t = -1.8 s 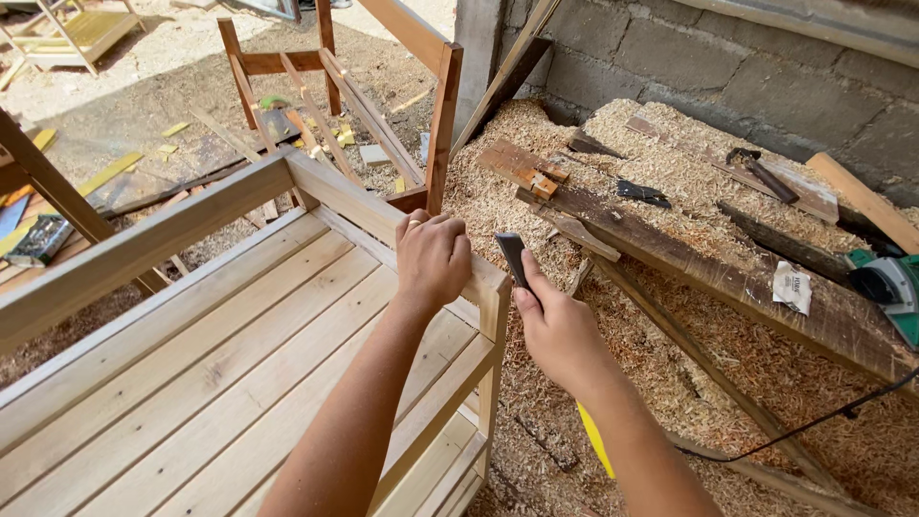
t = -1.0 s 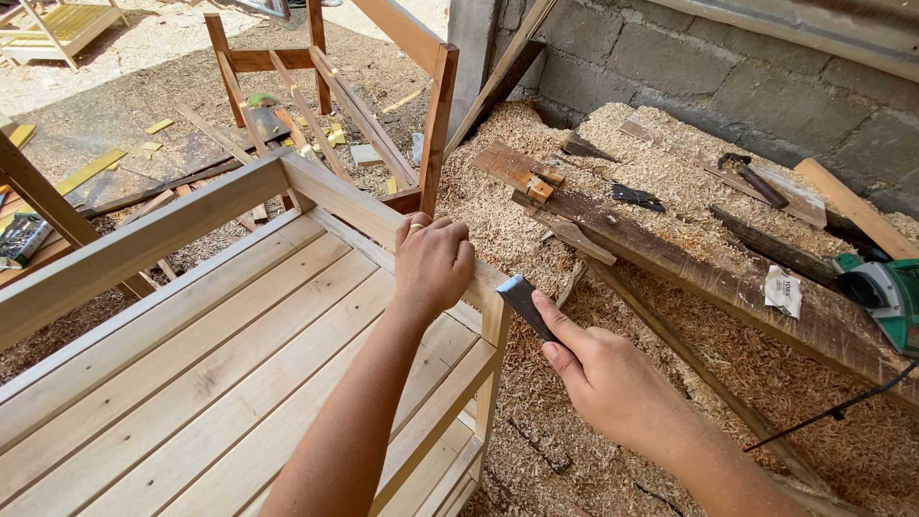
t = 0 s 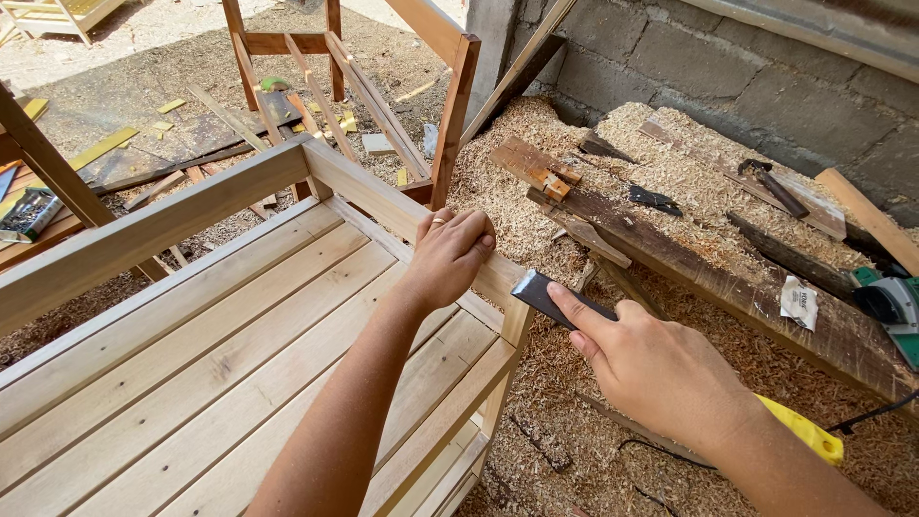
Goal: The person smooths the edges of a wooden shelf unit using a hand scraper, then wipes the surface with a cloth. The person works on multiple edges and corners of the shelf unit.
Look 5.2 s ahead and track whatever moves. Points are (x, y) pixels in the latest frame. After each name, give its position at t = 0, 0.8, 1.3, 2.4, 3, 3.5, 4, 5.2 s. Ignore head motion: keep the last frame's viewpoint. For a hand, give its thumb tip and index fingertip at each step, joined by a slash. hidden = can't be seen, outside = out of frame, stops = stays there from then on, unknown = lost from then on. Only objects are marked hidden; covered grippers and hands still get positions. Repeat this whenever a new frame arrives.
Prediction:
chisel scraper with yellow handle: (668, 365) (639, 347) (670, 354) (670, 353) (666, 356) (620, 379) (636, 430) outside
left hand: (489, 237)/(486, 243) (480, 235)/(486, 239) (480, 233)/(488, 237) (481, 233)/(489, 235) (479, 228)/(487, 228) (502, 256)/(484, 236) (513, 353)/(542, 297) (249, 511)/(174, 457)
right hand: (578, 339)/(555, 289) (558, 327)/(533, 271) (582, 337)/(559, 286) (585, 338)/(558, 289) (579, 335)/(553, 281) (589, 333)/(583, 291) (614, 375)/(612, 323) outside/(327, 455)

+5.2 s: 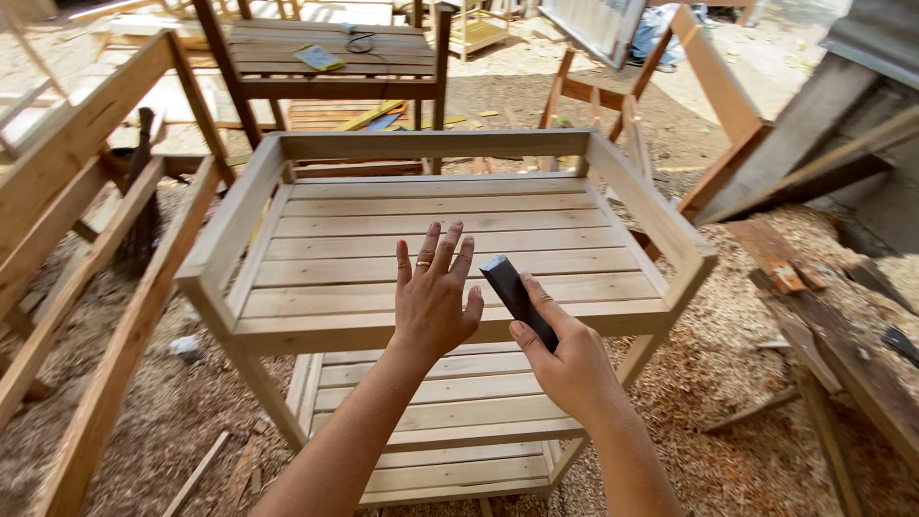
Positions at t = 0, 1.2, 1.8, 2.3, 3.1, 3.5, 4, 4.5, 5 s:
chisel scraper with yellow handle: (553, 353) (296, 308) (306, 276) (300, 262) (283, 257) (314, 260) (316, 261) (299, 264) (313, 259)
left hand: (473, 290)/(466, 240) (237, 244)/(259, 241) (219, 236)/(256, 232) (212, 235)/(251, 232) (218, 236)/(251, 241) (220, 226)/(248, 217) (227, 229)/(254, 219) stops
right hand: (512, 326)/(529, 280) (243, 311)/(232, 267) (261, 298)/(235, 262) (249, 289)/(222, 255) (234, 282)/(206, 251) (264, 288)/(242, 257) (264, 290)/(243, 260) (252, 290)/(228, 255) (262, 290)/(244, 262)

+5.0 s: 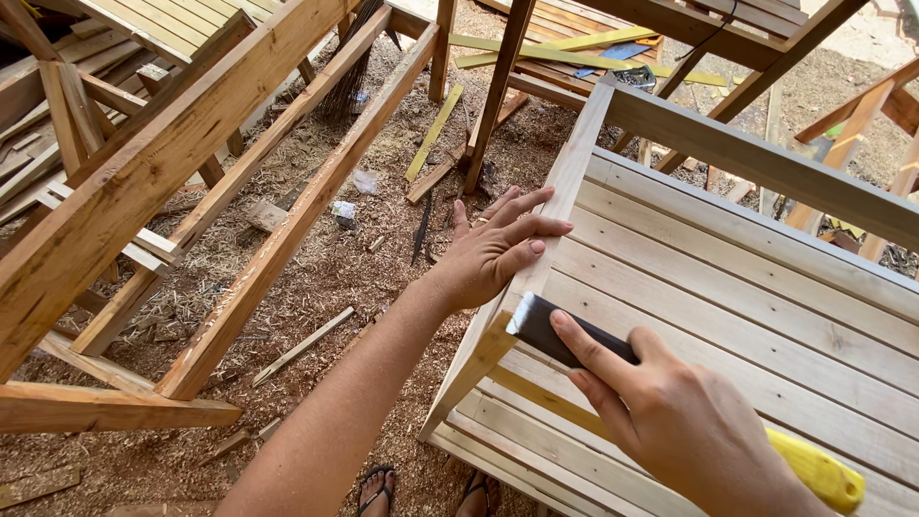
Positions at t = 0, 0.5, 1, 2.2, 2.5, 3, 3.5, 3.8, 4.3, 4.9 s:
chisel scraper with yellow handle: (682, 402) (658, 389) (679, 389) (684, 390) (681, 391) (672, 393) (694, 395) (686, 398) (668, 398) (670, 412)
right hand: (576, 388)/(557, 322) (560, 373)/(540, 307) (573, 376)/(548, 311) (584, 384)/(555, 320) (573, 383)/(548, 315) (557, 377)/(530, 309) (587, 391)/(554, 324) (577, 386)/(550, 318) (568, 383)/(549, 315) (551, 383)/(529, 312)

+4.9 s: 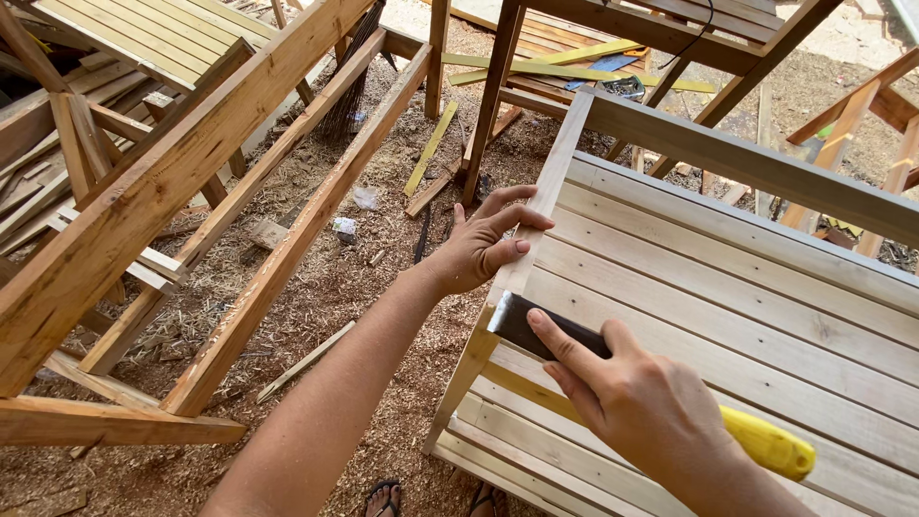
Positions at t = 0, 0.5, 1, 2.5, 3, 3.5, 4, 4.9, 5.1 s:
chisel scraper with yellow handle: (649, 386) (661, 385) (654, 379) (658, 396) (611, 387) (692, 392) (689, 398) (644, 407) (592, 436)
left hand: (533, 245)/(547, 231) (537, 253)/(551, 232) (540, 254)/(554, 235) (539, 259)/(554, 238) (538, 262)/(554, 240) (477, 259)/(487, 251) (501, 282)/(512, 268) (480, 270)/(521, 269) (516, 323)/(508, 282)
right hand: (536, 365)/(513, 299) (556, 377)/(531, 311) (553, 370)/(527, 313) (543, 377)/(523, 310) (499, 387)/(476, 328) (565, 373)/(549, 314) (557, 380)/(535, 315) (555, 335)/(571, 275) (550, 363)/(584, 303)

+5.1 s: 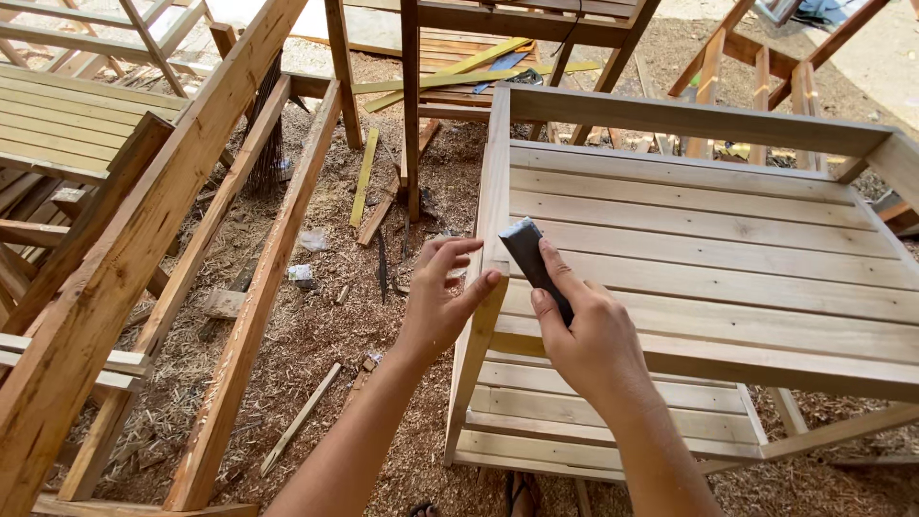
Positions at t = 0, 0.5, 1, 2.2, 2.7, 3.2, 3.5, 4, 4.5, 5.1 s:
chisel scraper with yellow handle: (582, 337) (574, 383) (544, 405) (421, 427) (405, 432) (337, 438) (317, 419) (322, 418) (319, 417) (310, 416)
left hand: (495, 274)/(478, 246) (450, 248)/(452, 258) (481, 263)/(479, 276) (533, 274)/(532, 283) (521, 288)/(521, 293) (524, 333)/(523, 331) (516, 334)/(538, 346) (506, 326)/(570, 332) stops
right hand: (532, 292)/(544, 239) (534, 327)/(566, 262) (516, 356)/(546, 291) (429, 378)/(496, 361) (405, 392)/(480, 379) (376, 381)/(455, 397) (370, 369)/(445, 386) stops

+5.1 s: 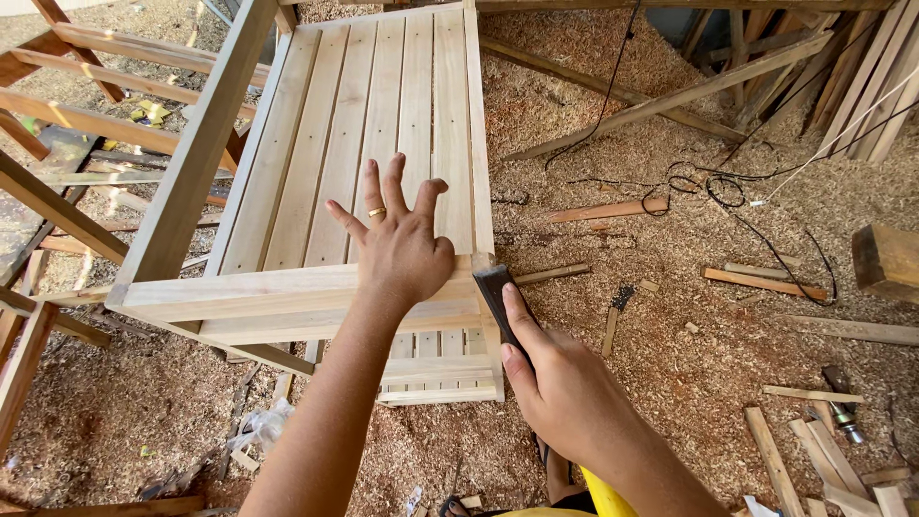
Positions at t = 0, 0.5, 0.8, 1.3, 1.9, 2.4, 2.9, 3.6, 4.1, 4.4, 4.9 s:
chisel scraper with yellow handle: (551, 393) (553, 397) (553, 392) (560, 397) (557, 395) (558, 401) (558, 400) (580, 384) (536, 408) stops
left hand: (431, 245)/(437, 188) (429, 247)/(436, 189) (431, 245)/(439, 188) (430, 245)/(436, 187) (429, 246)/(437, 187) (433, 245)/(439, 187) (431, 243)/(437, 187) (483, 261)/(462, 265) (436, 226)/(436, 213) (429, 220)/(431, 211) (427, 223)/(430, 214)
right hand: (497, 344)/(507, 273) (505, 349)/(513, 284) (498, 336)/(505, 272) (502, 345)/(512, 285) (493, 327)/(502, 263) (496, 331)/(503, 266) (497, 328)/(508, 270) (523, 298)/(535, 247) (495, 347)/(498, 285) (493, 350)/(497, 294) (497, 350)/(497, 299)

